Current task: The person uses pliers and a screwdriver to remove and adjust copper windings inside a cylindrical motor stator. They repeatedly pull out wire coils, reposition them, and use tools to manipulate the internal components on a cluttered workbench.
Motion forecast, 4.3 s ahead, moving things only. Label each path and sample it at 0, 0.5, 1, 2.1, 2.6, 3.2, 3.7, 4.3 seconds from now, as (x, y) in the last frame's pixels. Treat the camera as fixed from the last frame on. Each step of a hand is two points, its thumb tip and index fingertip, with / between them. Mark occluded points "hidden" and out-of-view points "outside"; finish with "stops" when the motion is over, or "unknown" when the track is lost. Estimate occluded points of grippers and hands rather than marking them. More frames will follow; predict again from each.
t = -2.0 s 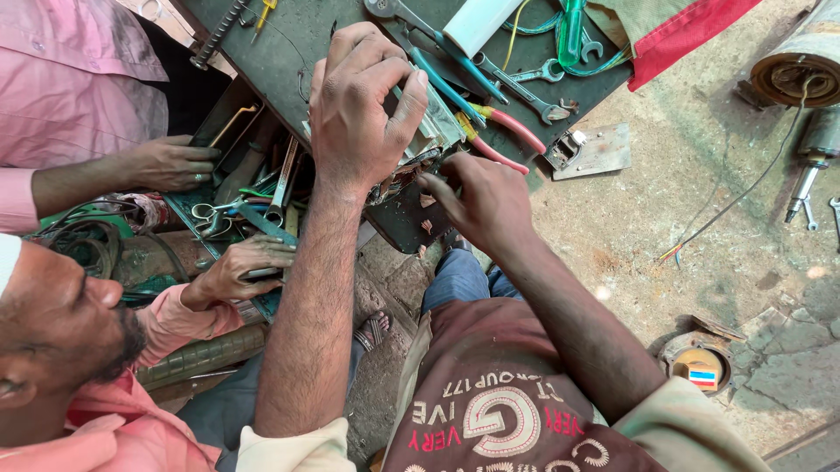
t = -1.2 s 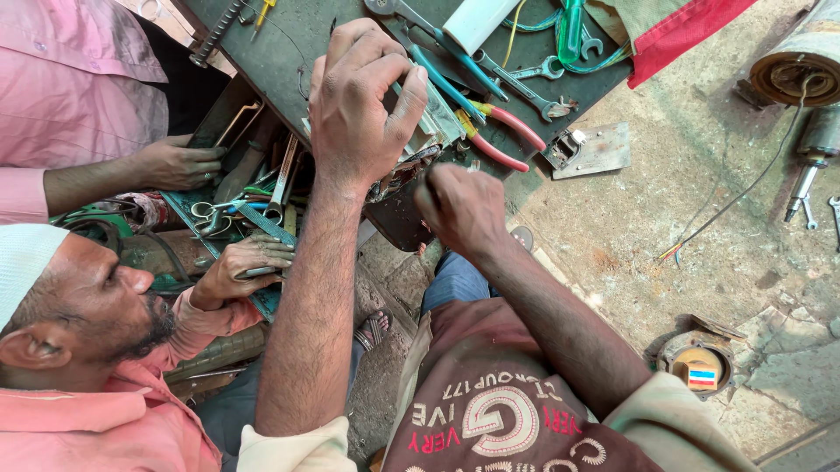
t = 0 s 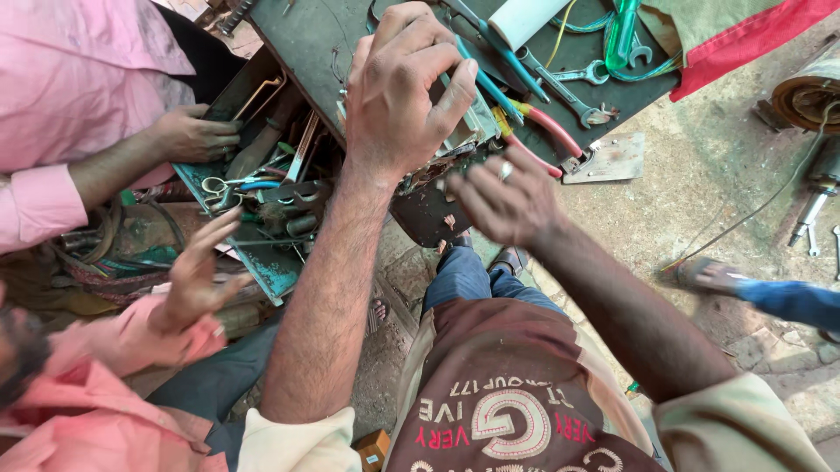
finned metal motor stator with copper windings: (420, 121) (422, 117) (416, 119) (403, 132) (395, 112) (399, 100) (409, 97) (421, 96)
left hand: (476, 64)/(456, 68) (472, 61)/(458, 67) (471, 60)/(456, 62) (481, 67)/(472, 67) (472, 52)/(459, 57) (491, 34)/(466, 32) (490, 14)/(474, 26) (509, 7)/(488, 17)
right hand: (457, 181)/(456, 172) (455, 190)/(459, 171) (451, 178)/(450, 168) (467, 171)/(471, 187) (464, 154)/(467, 170) (453, 140)/(458, 165) (462, 136)/(471, 160) (451, 156)/(462, 162)

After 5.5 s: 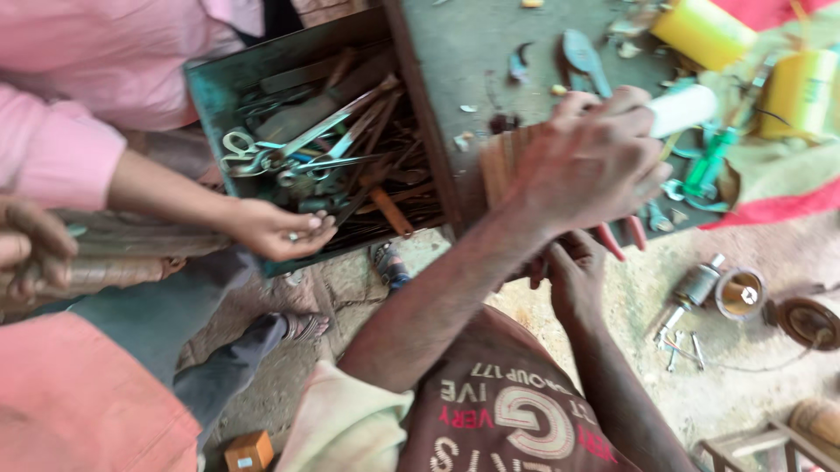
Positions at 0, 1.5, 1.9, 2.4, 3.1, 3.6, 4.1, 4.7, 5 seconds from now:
left hand: (663, 166)/(630, 163) (658, 162)/(637, 148) (661, 155)/(639, 148) (659, 156)/(630, 152) (662, 153)/(634, 144) (659, 152)/(636, 147) (659, 157)/(636, 150) stops
right hand: (545, 241)/(539, 242) (542, 214)/(535, 228) (552, 227)/(547, 241) (551, 225)/(548, 234) (572, 229)/(559, 240) (571, 251)/(575, 249) (577, 216)/(583, 232) (579, 226)/(578, 253) (589, 241)/(592, 223)

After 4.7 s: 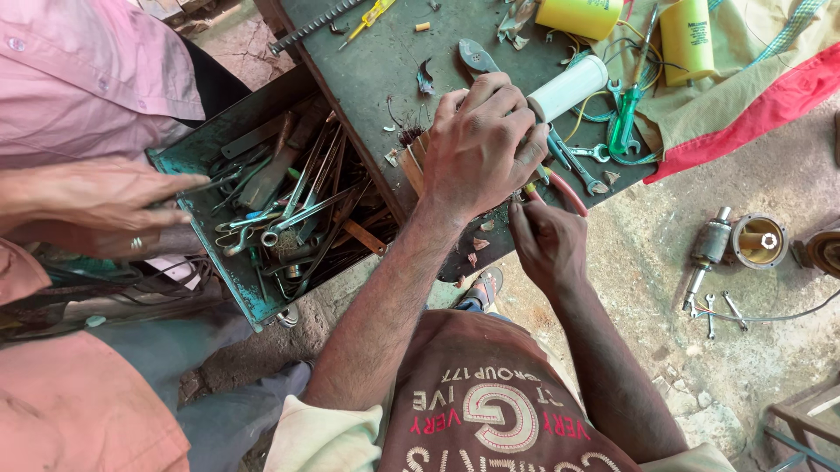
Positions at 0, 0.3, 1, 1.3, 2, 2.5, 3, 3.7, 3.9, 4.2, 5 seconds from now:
finned metal motor stator with copper windings: (459, 165) (460, 166) (461, 165) (457, 164) (464, 162) (461, 162) (461, 166) (468, 167) (467, 169) (492, 163) (503, 168)
left hand: (543, 125)/(525, 126) (543, 125)/(525, 127) (543, 124)/(525, 126) (541, 120)/(525, 120) (551, 122)/(529, 121) (550, 123)/(529, 121) (548, 122)/(531, 122) (554, 120)/(535, 120) (553, 123)/(533, 120) (579, 117)/(561, 116) (581, 118)/(558, 117)
right hand: (514, 206)/(521, 231) (526, 216)/(525, 199) (492, 218)/(500, 225) (493, 224)/(506, 221) (501, 217)/(509, 205) (498, 220)/(498, 212) (515, 243)/(503, 234) (495, 219)/(492, 221) (487, 199)/(483, 222) (495, 201)/(489, 216) (499, 201)/(498, 229)

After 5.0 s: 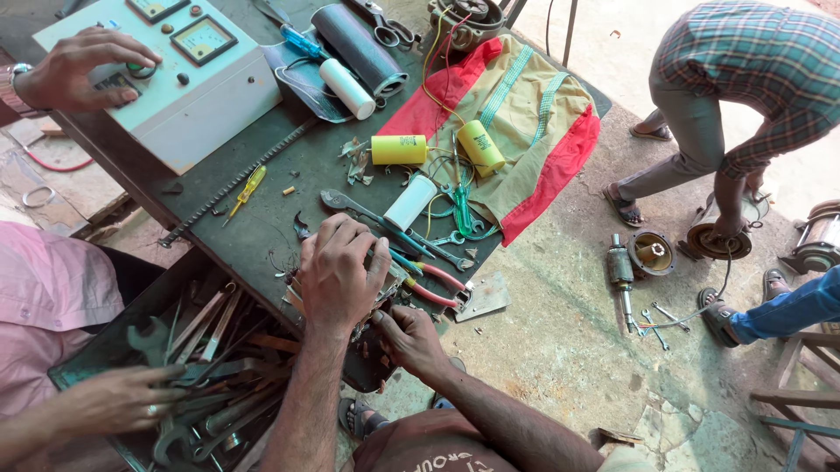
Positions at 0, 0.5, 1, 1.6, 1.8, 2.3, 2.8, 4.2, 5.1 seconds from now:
left hand: (383, 240)/(373, 243) (387, 243)/(378, 243) (387, 244)/(379, 245) (387, 243)/(378, 244) (386, 243)/(377, 243) (389, 247)/(380, 244) (389, 246)/(378, 245) (385, 251)/(375, 253) (386, 256)/(376, 260)
right hand: (376, 314)/(386, 337) (371, 311)/(375, 333) (381, 316)/(390, 328) (391, 322)/(396, 333) (386, 321)/(395, 336) (383, 330)/(376, 318) (376, 328)/(373, 331) (383, 332)/(385, 348) (403, 323)/(407, 318)

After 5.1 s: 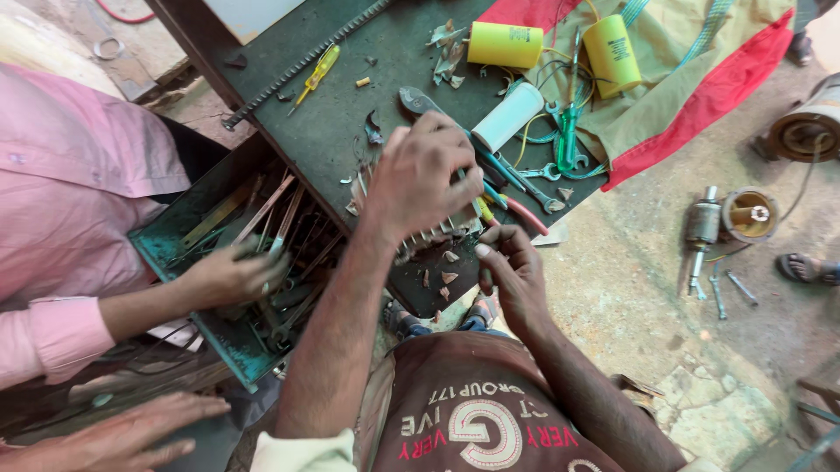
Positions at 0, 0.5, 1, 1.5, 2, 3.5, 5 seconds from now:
finned metal motor stator with copper windings: (417, 199) (418, 189) (409, 182) (446, 156) (446, 164) (444, 185) (444, 185)
left hand: (479, 170)/(463, 171) (449, 111)/(442, 128) (445, 101)/(444, 111) (507, 93)/(521, 86) (506, 129)/(493, 126) (494, 125)/(482, 65) (499, 137)/(462, 66)
right hand: (481, 248)/(485, 242) (462, 230)/(489, 190) (473, 206)/(478, 183) (487, 186)/(493, 161) (505, 179)/(509, 171) (523, 133)/(511, 98) (474, 83)/(457, 53)

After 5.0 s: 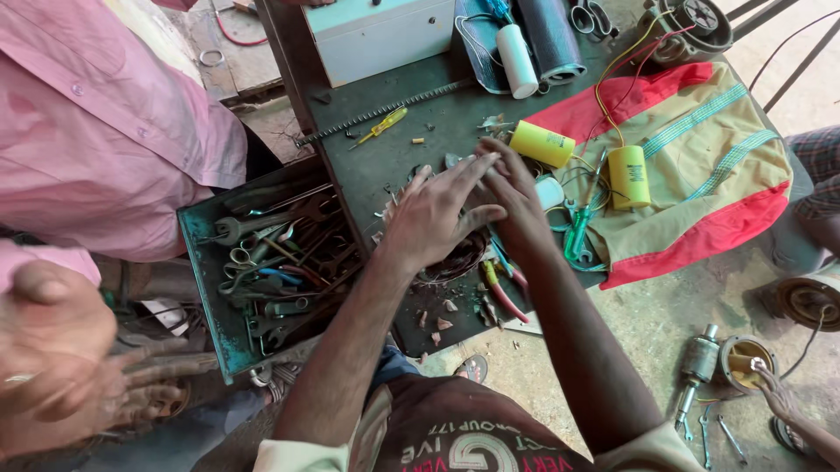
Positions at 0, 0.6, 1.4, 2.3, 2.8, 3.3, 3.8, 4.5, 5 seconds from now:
finned metal motor stator with copper windings: (442, 243) (437, 218) (444, 212) (449, 215) stops
left hand: (497, 215)/(483, 154) (490, 182)/(481, 151) (417, 220)/(453, 154) (417, 223)/(453, 162) (422, 225)/(458, 167) (430, 200)/(459, 160) (428, 227)/(451, 168) (430, 209)/(445, 163) (451, 225)/(452, 168)
right hand: (489, 169)/(483, 144) (469, 267)/(492, 213) (489, 240)/(492, 199) stops

